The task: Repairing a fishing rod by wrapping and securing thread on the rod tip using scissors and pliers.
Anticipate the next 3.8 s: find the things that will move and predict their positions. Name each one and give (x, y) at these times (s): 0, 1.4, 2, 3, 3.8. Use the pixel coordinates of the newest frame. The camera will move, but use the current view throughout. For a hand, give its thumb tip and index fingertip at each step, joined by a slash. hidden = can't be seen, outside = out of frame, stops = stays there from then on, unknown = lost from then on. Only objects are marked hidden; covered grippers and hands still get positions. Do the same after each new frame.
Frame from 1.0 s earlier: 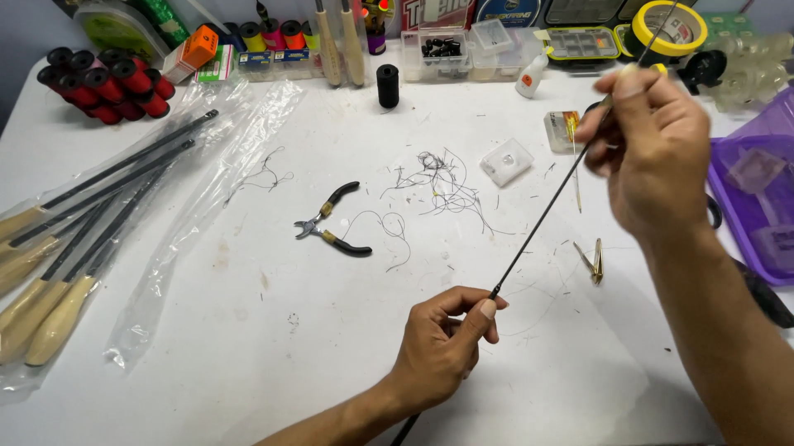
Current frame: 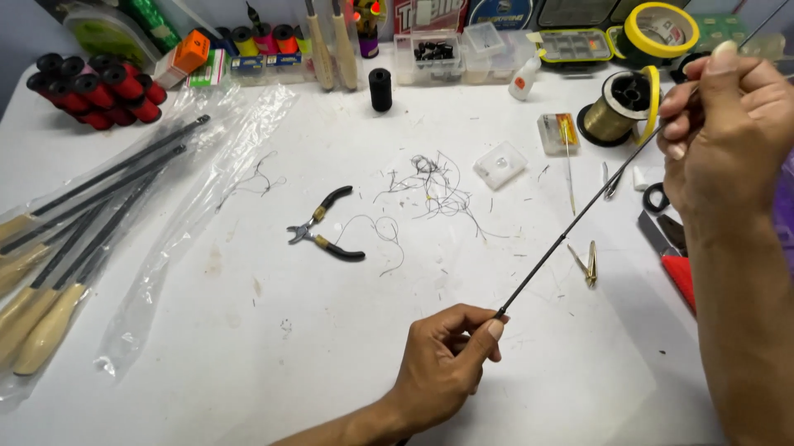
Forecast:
thin black telescopic fishing rod: (561, 239) (564, 246) (560, 260) (490, 271) (475, 285)
left hand: (498, 317)/(506, 323) (503, 317)/(514, 334) (502, 321)/(514, 343) (474, 289)/(489, 300) (459, 294)/(483, 312)
right hand: (736, 32)/(708, 61) (715, 49)/(697, 85) (692, 90)/(684, 113) (551, 153)/(545, 165) (540, 199)/(516, 192)

